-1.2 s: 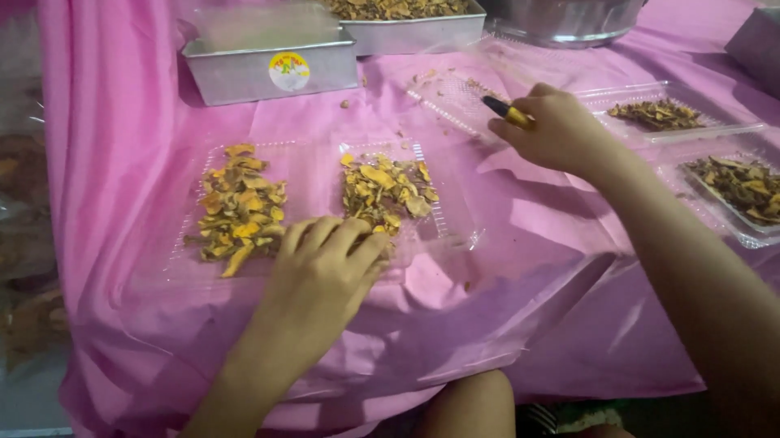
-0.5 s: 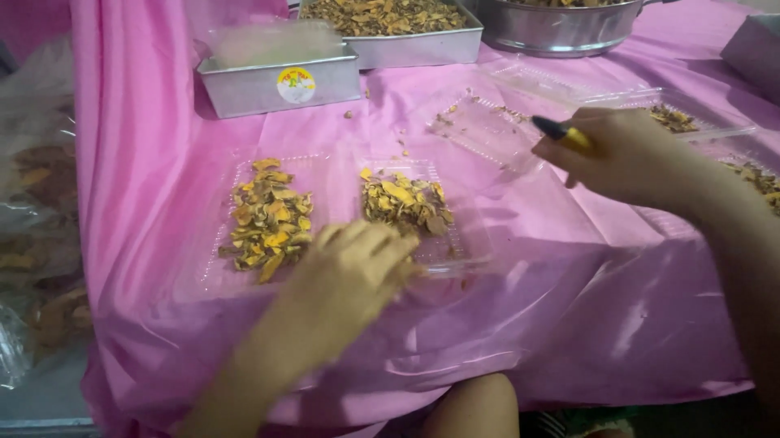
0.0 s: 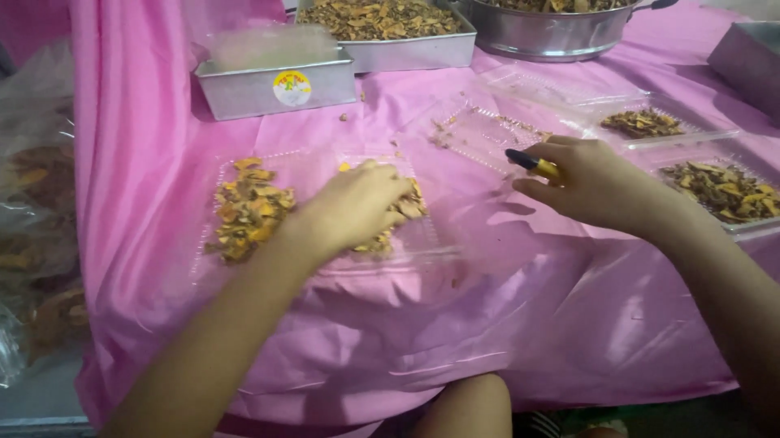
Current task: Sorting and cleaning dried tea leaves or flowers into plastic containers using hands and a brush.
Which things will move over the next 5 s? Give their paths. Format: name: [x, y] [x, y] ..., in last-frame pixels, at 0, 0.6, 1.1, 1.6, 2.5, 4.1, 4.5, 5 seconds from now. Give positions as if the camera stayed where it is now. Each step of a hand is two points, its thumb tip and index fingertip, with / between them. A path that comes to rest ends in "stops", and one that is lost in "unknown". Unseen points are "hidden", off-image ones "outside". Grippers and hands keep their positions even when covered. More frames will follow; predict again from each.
yellow-handled paintbrush: [555, 173] [630, 161] [665, 188] [697, 164] [638, 148] [598, 154] [617, 189] [660, 176]
clear clamshell container of yellow dried slices: [317, 213] [289, 213] [330, 211] stops
clear clamshell container with crumbs: [506, 122] [486, 158] [527, 177] stops
round brown dried slice: hidden [374, 207] [419, 219] [433, 172] [496, 140] [522, 205] stops
small yellow dried slice: hidden hidden hidden hidden hidden [449, 167] [465, 160] [509, 153]
left hand: [403, 219]/[408, 200] [372, 217]/[376, 203] [414, 224]/[403, 223] [431, 187]/[429, 185] [485, 158]/[493, 146] [439, 183]/[448, 172] [454, 169]/[455, 156] [500, 162]/[495, 155]
right hand: [517, 186]/[524, 175] [634, 180]/[601, 186] [643, 200]/[627, 206] [700, 148]/[670, 122] [700, 72]/[636, 159] [593, 135]/[572, 143] [597, 164]/[564, 179] [645, 144]/[618, 162]

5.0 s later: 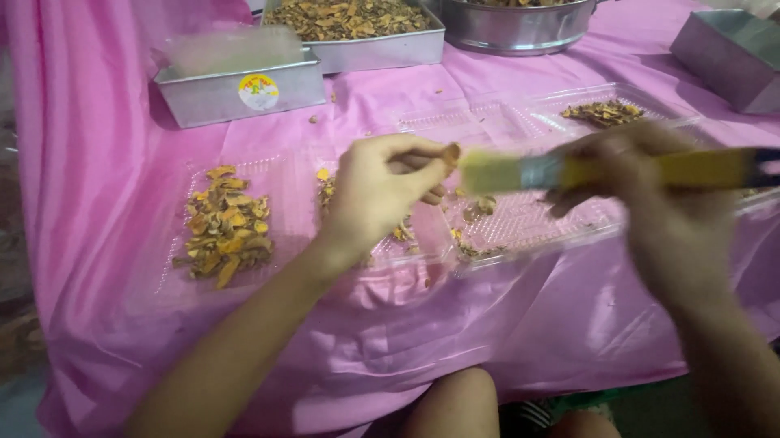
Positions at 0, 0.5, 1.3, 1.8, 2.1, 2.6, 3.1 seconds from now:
yellow-handled paintbrush: [615, 170] [672, 140] [545, 175] [594, 165] [580, 177] [579, 177] [643, 176]
small yellow dried slice: [451, 155] [466, 202] stops
long yellow-orange dried slice: hidden [353, 184] [417, 155] [440, 167] [439, 172] [438, 143] [535, 237]
left hand: [457, 161]/[455, 154] [356, 201]/[354, 191] [396, 154]/[397, 146] [418, 162]/[417, 153] [408, 177]/[414, 164] [421, 161]/[417, 153] [354, 184]/[355, 192]
right hand: [598, 137]/[574, 157] [706, 139]/[675, 121] [508, 159]/[486, 171] [590, 138]/[563, 156] [578, 161]/[553, 168] [583, 156]/[568, 157] [670, 162]/[646, 163]

